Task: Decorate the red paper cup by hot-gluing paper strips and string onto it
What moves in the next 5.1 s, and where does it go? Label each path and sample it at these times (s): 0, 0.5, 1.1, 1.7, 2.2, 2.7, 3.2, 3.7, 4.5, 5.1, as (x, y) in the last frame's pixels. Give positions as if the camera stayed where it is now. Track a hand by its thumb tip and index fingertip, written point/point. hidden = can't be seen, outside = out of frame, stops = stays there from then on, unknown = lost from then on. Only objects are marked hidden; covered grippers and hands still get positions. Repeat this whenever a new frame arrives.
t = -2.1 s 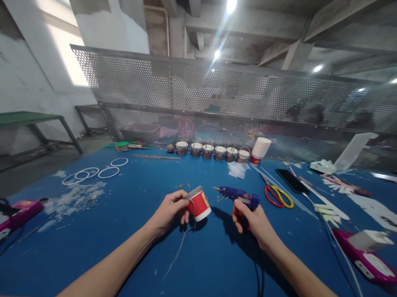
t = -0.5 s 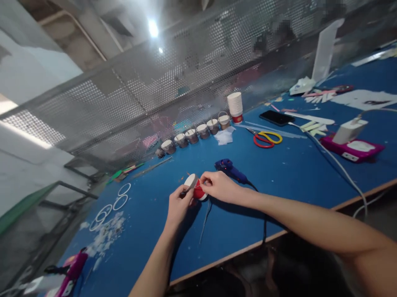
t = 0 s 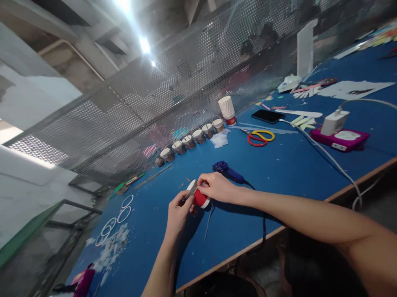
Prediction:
red paper cup with twine: (198, 195) (202, 198) (202, 194) (198, 197) (202, 197) (198, 193) (189, 187) (189, 191) stops
blue hot glue gun: (226, 172) (226, 172) (226, 172) (226, 172) (226, 172) (226, 172) (226, 172) (209, 171) (206, 196) (207, 194)
left hand: (194, 196)/(196, 196) (194, 200)/(196, 204) (199, 198)/(199, 198) (196, 196)/(195, 198) (199, 198)/(200, 200) (196, 196)/(198, 198) (186, 190)/(187, 188) (186, 196)/(187, 192) (189, 196)/(191, 195) (189, 198)/(190, 197)
right hand: (202, 188)/(199, 191) (204, 189)/(195, 187) (203, 191)/(198, 191) (203, 189)/(203, 193) (203, 190)/(204, 194) (203, 189)/(203, 193) (219, 159)/(221, 155) (208, 180)/(207, 183) (204, 201)/(214, 202) (206, 199)/(216, 200)

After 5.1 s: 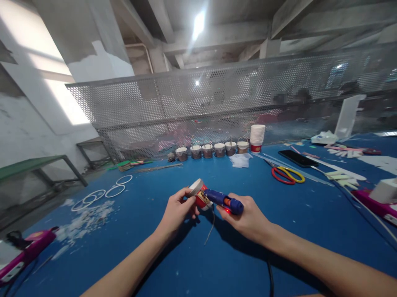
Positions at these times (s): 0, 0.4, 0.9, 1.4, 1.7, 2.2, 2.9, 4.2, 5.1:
blue hot glue gun: (224, 201) (226, 200) (227, 199) (229, 198) (227, 203) (227, 202) (231, 194) (232, 194) (229, 199)
right hand: (219, 207)/(230, 214) (220, 206)/(230, 214) (221, 205)/(230, 214) (223, 204)/(236, 214) (220, 208)/(229, 217) (220, 208)/(229, 217) (224, 200)/(226, 211) (223, 200)/(225, 212) (223, 204)/(233, 215)

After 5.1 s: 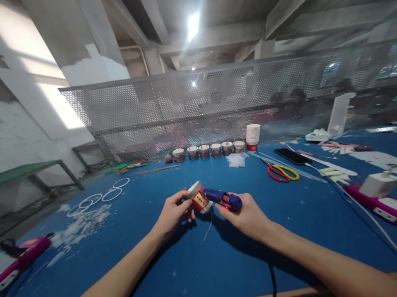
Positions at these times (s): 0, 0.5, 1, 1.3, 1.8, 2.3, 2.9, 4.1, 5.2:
red paper cup with twine: (200, 197) (197, 197) (193, 194) (192, 195) (194, 200) (199, 207) (200, 213) (197, 207) (188, 191)
blue hot glue gun: (223, 199) (234, 179) (233, 191) stops
left hand: (194, 201)/(196, 199) (191, 199)/(192, 198) (190, 196)/(192, 198) (193, 200)/(194, 201) (196, 205)/(197, 206) (196, 206)/(198, 209) (196, 205)/(199, 207) (198, 204)/(198, 205) (184, 196)/(184, 192)
right hand: (218, 204)/(228, 214) (226, 182)/(230, 197) (236, 172)/(236, 168) (199, 207)/(201, 206) (202, 208)/(202, 209) (203, 201)/(203, 208) (203, 200)/(203, 206) (200, 210)/(202, 211) (237, 198)/(237, 191)

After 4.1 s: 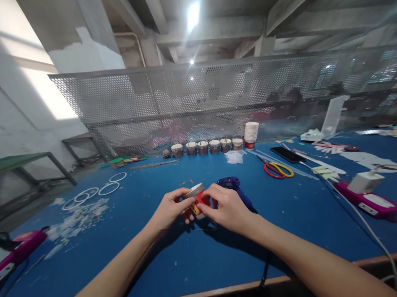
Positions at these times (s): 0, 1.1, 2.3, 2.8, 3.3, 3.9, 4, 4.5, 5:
red paper cup with twine: (198, 201) (188, 186) (183, 187) (185, 189) (187, 193) (187, 193) (187, 194) (188, 193) (185, 190)
blue hot glue gun: (234, 186) (232, 186) (207, 196) (206, 199) (211, 194) (209, 197) (210, 196) (211, 195) (211, 192)
left hand: (199, 199)/(198, 199) (185, 191)/(184, 187) (187, 194)/(186, 191) (185, 194)/(185, 192) (184, 196)/(187, 192) (184, 196)/(188, 193) (184, 196)/(188, 193) (183, 197)/(187, 193) (183, 193)/(186, 190)
right hand: (200, 204)/(202, 205) (235, 193)/(235, 187) (201, 199)/(208, 206) (202, 202)/(209, 210) (204, 197)/(212, 207) (203, 201)/(211, 209) (203, 200)/(211, 208) (205, 199)/(212, 207) (204, 198)/(208, 207)

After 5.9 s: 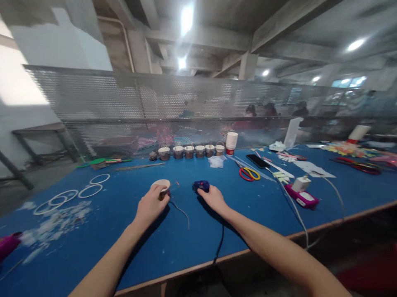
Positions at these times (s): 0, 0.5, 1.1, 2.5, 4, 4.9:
long translucent glue stick: (249, 168) (249, 168) (251, 166) (263, 180) (240, 189) (238, 195)
left hand: (165, 194)/(168, 190) (169, 193)/(165, 188) (177, 200)/(180, 198) (211, 192)/(204, 198) (210, 198)/(207, 199) (212, 195)/(209, 192)
right hand: (198, 190)/(199, 192) (241, 168)/(239, 167) (254, 166)/(252, 166) (251, 181)/(238, 184) (214, 183)/(214, 187) (212, 186)/(213, 186)

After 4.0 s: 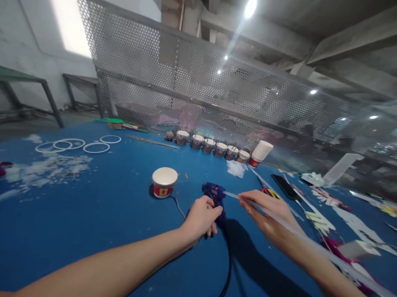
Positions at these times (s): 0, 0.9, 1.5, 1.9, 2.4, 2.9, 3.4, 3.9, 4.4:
long translucent glue stick: (298, 233) (281, 236) (277, 240) (276, 245) (283, 242) (280, 246) (276, 245) (267, 252) (276, 245)
left hand: (220, 209)/(216, 209) (224, 207)/(220, 201) (225, 213)/(222, 206) (224, 213)/(221, 205) (223, 213)/(218, 205) (220, 212)/(217, 203) (221, 211)/(219, 203) (221, 209)/(220, 198) (223, 211)/(218, 202)
right hand: (243, 200)/(238, 203) (234, 200)/(232, 198) (236, 203)/(233, 200) (235, 205)/(232, 202) (236, 204)/(233, 204) (239, 207)/(235, 211) (235, 208)/(230, 216) (239, 216)/(234, 220) (224, 210)/(226, 204)

